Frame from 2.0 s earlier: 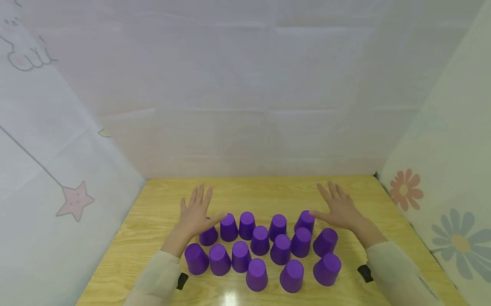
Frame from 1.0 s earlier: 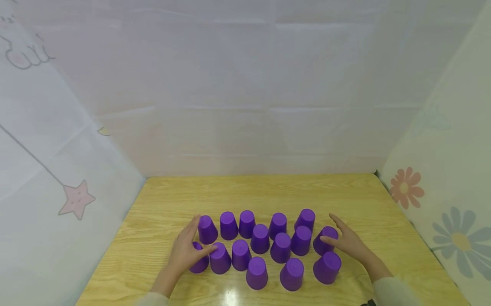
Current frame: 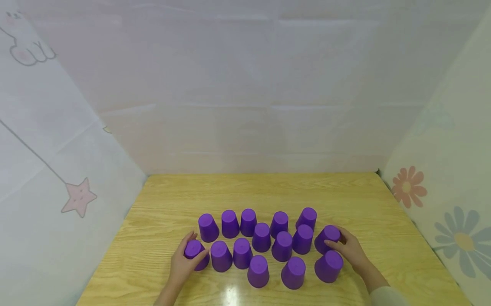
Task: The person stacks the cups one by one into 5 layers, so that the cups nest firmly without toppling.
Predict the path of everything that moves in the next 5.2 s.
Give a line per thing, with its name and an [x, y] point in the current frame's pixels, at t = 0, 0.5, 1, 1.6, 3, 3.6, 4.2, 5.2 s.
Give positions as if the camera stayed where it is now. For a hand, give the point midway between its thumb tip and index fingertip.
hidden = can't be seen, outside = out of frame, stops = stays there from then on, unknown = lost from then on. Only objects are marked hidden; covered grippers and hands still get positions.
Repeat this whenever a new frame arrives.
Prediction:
purple plastic cup: [327, 239] [330, 237] [330, 221] [326, 198] [284, 180] [277, 187] [277, 191] [274, 193]
left hand: [195, 241] [193, 247] [193, 248] [191, 250] stops
right hand: [321, 234] [325, 230] [325, 216] [320, 192] [278, 172] [270, 179] [270, 184] [270, 188]

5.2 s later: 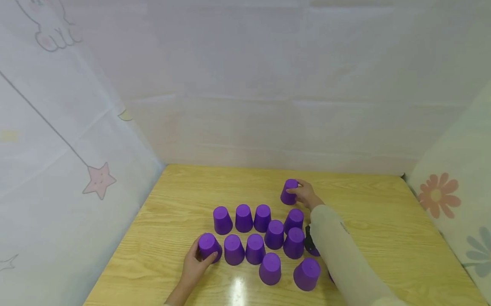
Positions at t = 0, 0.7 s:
right hand: [285, 186] [286, 174]

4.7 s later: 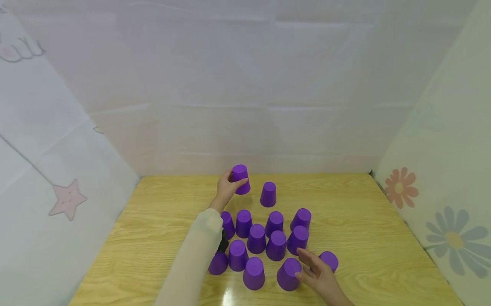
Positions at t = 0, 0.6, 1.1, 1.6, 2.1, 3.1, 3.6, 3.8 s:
purple plastic cup: [241, 179] [243, 182] [247, 186] [247, 190] [249, 192] stops
left hand: [235, 174] [237, 176] [242, 181] [243, 185] [244, 188] [245, 187] [244, 179] [244, 173]
right hand: [291, 261] [291, 265] [290, 267] [287, 268] [283, 268] [281, 269] stops

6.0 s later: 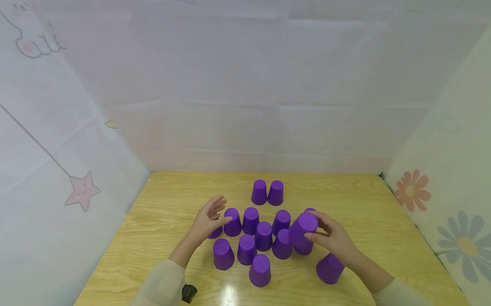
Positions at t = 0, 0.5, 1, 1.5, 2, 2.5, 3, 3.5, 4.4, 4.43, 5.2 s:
purple plastic cup: [303, 231] [306, 209] [309, 198] [309, 192] [305, 190] [299, 192] [296, 193] stops
left hand: [221, 207] [218, 226] [218, 240] [216, 246] [219, 247] stops
right hand: [299, 223] [303, 203] [305, 192] [304, 186] [300, 183] [295, 186] stops

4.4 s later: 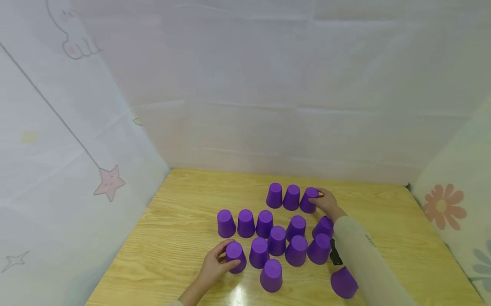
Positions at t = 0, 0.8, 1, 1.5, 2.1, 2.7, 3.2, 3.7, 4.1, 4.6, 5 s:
purple plastic cup: [236, 257] [238, 256] [237, 254] [236, 243] [243, 222] [242, 199] [244, 190] [244, 187] [245, 185] [251, 184] [252, 186]
left hand: [231, 250] [232, 249] [232, 246] [231, 235] [237, 215] [238, 192] [241, 182] [240, 178] [241, 176] [246, 176] [247, 178]
right hand: [307, 195] [308, 191] [308, 190] [310, 187] [315, 186] [323, 192] [333, 203] [347, 221] [351, 235] [346, 250] [343, 259]

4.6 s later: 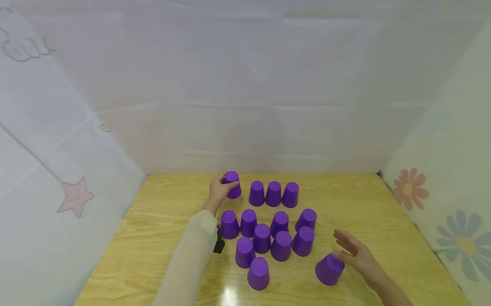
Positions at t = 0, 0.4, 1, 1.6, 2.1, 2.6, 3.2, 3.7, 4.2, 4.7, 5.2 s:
purple plastic cup: [232, 184] [234, 187] [239, 191] [239, 193] stops
purple plastic cup: [330, 269] [330, 269] [330, 269] [329, 268] [329, 268] [330, 268] [331, 265] [334, 252] [339, 236] [340, 220] [335, 211]
left hand: [227, 176] [228, 179] [232, 184] [235, 186] [236, 187] [234, 185] [231, 179] [232, 175] [238, 185] [242, 200] [249, 226]
right hand: [328, 241] [326, 250] [326, 254] [326, 257] [326, 261] [326, 262] [326, 259] [332, 245] [336, 228] [336, 213] [330, 203]

